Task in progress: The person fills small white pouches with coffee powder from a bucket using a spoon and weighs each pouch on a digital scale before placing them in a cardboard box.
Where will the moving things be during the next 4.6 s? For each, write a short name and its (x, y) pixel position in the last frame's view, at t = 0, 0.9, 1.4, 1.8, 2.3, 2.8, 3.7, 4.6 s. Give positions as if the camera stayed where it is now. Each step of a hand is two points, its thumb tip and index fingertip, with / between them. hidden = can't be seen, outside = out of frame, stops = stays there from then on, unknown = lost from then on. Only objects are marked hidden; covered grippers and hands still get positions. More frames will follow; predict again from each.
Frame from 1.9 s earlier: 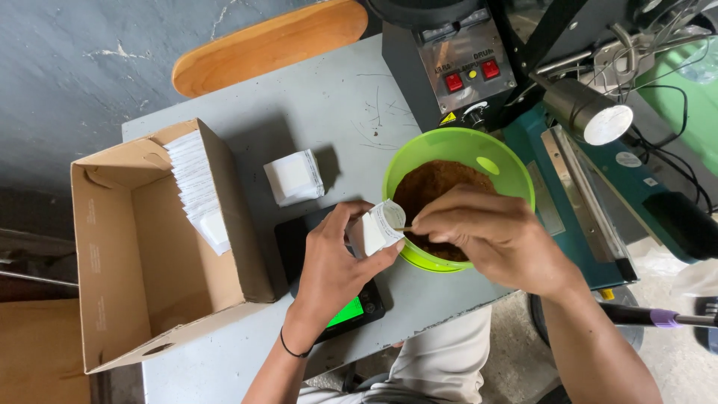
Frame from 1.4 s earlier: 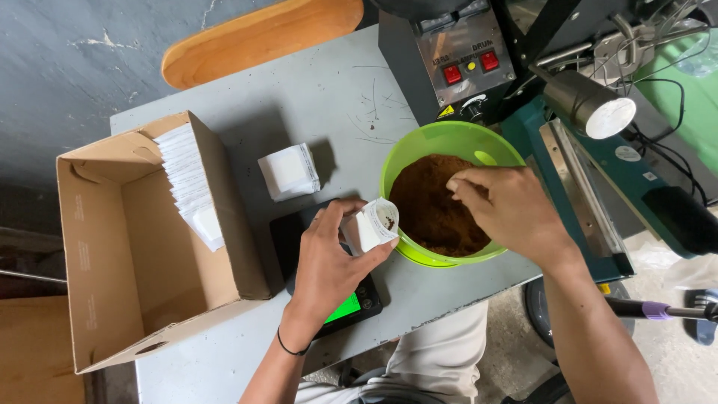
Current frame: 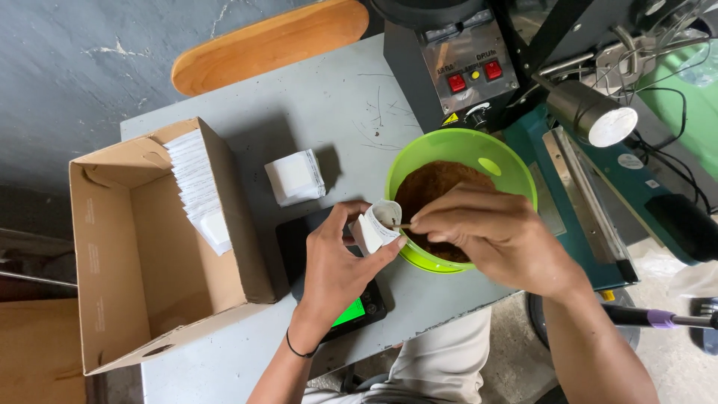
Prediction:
white filter pouch: (377, 227) (371, 228) (375, 229) (377, 232) (342, 235) (308, 242) (313, 250) (314, 247)
small gold spoon: (405, 226) (438, 203) (455, 181) (428, 202) (433, 196) (432, 199) (426, 204) (426, 205)
left hand: (402, 241)/(372, 216) (398, 242)/(368, 217) (399, 245)/(367, 214) (404, 245)/(371, 218) (368, 247)/(339, 221) (334, 249)/(306, 233) (323, 257)/(295, 220) (328, 265)/(299, 228)
right hand: (443, 230)/(420, 230) (453, 181)/(442, 192) (484, 155)/(475, 162) (466, 177)/(456, 173) (485, 187)/(474, 179) (453, 187)/(449, 181) (450, 191)/(447, 186) (447, 190)/(446, 185)

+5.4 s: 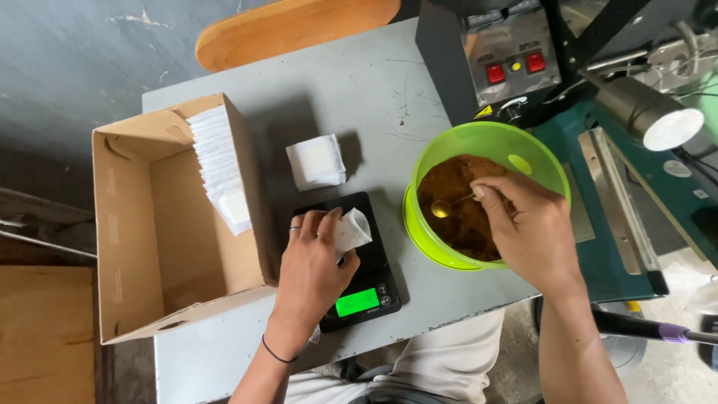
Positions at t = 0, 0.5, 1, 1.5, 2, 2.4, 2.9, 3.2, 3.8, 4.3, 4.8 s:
white filter pouch: (351, 230) (383, 217) (402, 219) (386, 220) (352, 229) (351, 232) (350, 233) (350, 233) (350, 233) (356, 230) (371, 225)
small gold spoon: (460, 201) (464, 190) (423, 218) (445, 197) (442, 195) (436, 200) (430, 207) (432, 208) (434, 209) (443, 209) (468, 190)
left hand: (346, 256)/(335, 213) (395, 240)/(378, 198) (405, 232)/(394, 195) (390, 238)/(378, 196) (354, 244)/(343, 212) (348, 250)/(336, 210) (322, 254)/(326, 229) (318, 262)/(326, 245) (357, 258)/(336, 207) (346, 252)/(342, 208) (378, 244)/(361, 207)
right hand: (481, 183)/(476, 184) (504, 184)/(491, 179) (447, 224)/(439, 220) (497, 176)/(484, 173) (460, 200)/(454, 191) (454, 202)/(449, 196) (447, 207)/(440, 200) (446, 209)/(440, 200) (449, 212)/(442, 202) (458, 206)/(445, 204) (515, 191)/(497, 195)

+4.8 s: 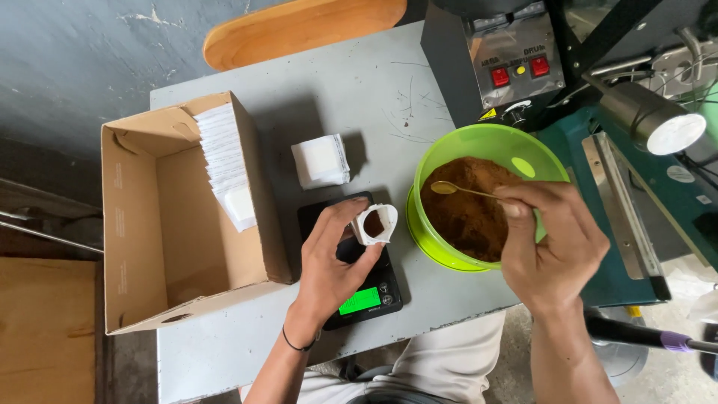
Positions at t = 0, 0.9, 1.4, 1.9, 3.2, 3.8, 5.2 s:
white filter pouch: (375, 224) (384, 231) (373, 231) (385, 236) (343, 239) (343, 239) (359, 235)
small gold spoon: (471, 192) (433, 213) (440, 219) (419, 229) (437, 207) hidden (471, 241)
left hand: (381, 243)/(365, 206) (389, 242)/(378, 209) (376, 243)/(365, 213) (383, 247)/(379, 219) (336, 259)/(334, 229) (309, 279)/(326, 264) (362, 254)/(345, 208)
right hand: (517, 193)/(500, 197) (483, 194)/(468, 199) (481, 217)/(477, 206) (441, 220)/(438, 212) (442, 215)/(438, 208) (439, 216)/(436, 209) (387, 262)/(380, 255)

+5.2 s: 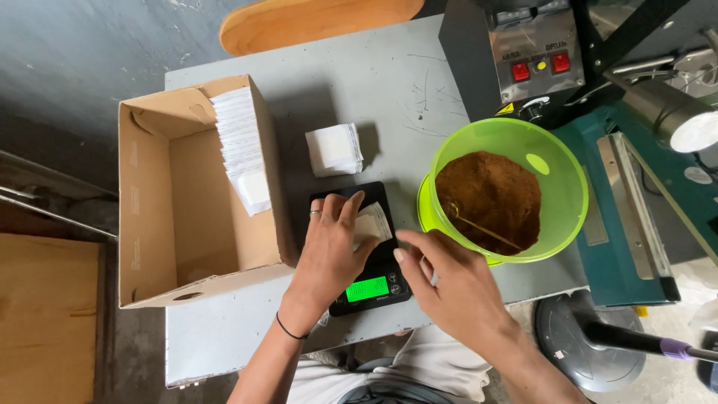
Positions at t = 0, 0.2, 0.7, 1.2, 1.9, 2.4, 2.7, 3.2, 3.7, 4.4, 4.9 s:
white filter pouch: (371, 224) (370, 224) (353, 222) (346, 234) (334, 236) (322, 239) (269, 259) (203, 206) (228, 203) (241, 197) (242, 195)
left hand: (374, 243)/(359, 197) (372, 240)/(361, 205) (371, 235)/(344, 194) (366, 244)/(352, 238) (363, 249)/(362, 247) (327, 263)/(323, 280) (278, 280)/(276, 270) (209, 211)/(203, 209) (235, 210)/(239, 207) (260, 217)/(230, 208) (259, 213)/(226, 203)
right hand: (403, 249)/(396, 242) (385, 244)/(392, 217) (372, 222)/(372, 220) (355, 223)/(358, 196) (346, 209)/(343, 202) (340, 208)/(340, 204) (294, 227)/(292, 220) (229, 196)/(227, 190) (247, 201)/(252, 183) (243, 227)/(269, 207) (244, 228)/(268, 210)

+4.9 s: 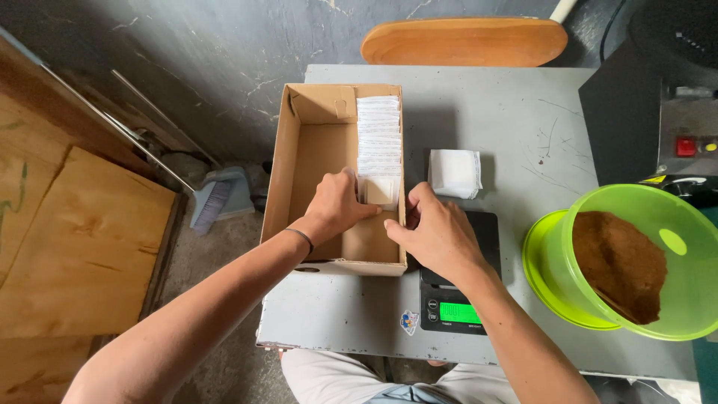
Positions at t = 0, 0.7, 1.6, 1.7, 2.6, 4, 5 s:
white filter pouch: (379, 193) (395, 192) stops
white filter pouch: (454, 172) (454, 172) (469, 168) (470, 167) (470, 173) (502, 206) (486, 212)
left hand: (378, 212)/(350, 195) (368, 197)/(346, 177) (449, 194)/(444, 168) (452, 192)/(445, 168) (451, 176)/(453, 166) (514, 223)/(498, 208) (506, 224)/(503, 227)
right hand: (390, 225)/(410, 214) (416, 206)/(433, 218) (463, 178)/(485, 171) (464, 179)/(484, 171) (487, 168)/(488, 155) (516, 213)/(504, 216) (517, 232)/(507, 215)

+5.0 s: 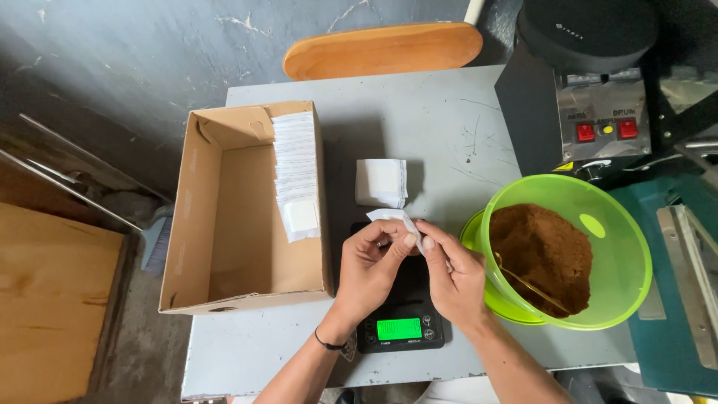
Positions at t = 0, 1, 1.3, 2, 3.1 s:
white filter pouch: (397, 221) (398, 227) (397, 226) (404, 224) (415, 245)
left hand: (415, 232)/(414, 235) (418, 243)/(414, 248) (414, 245)/(407, 250) (413, 252)/(405, 251) (369, 248)/(381, 224)
right hand: (430, 239)/(417, 222) (422, 248)/(419, 229) (428, 244)/(427, 236) (422, 246)/(410, 227) (438, 268)/(418, 256)

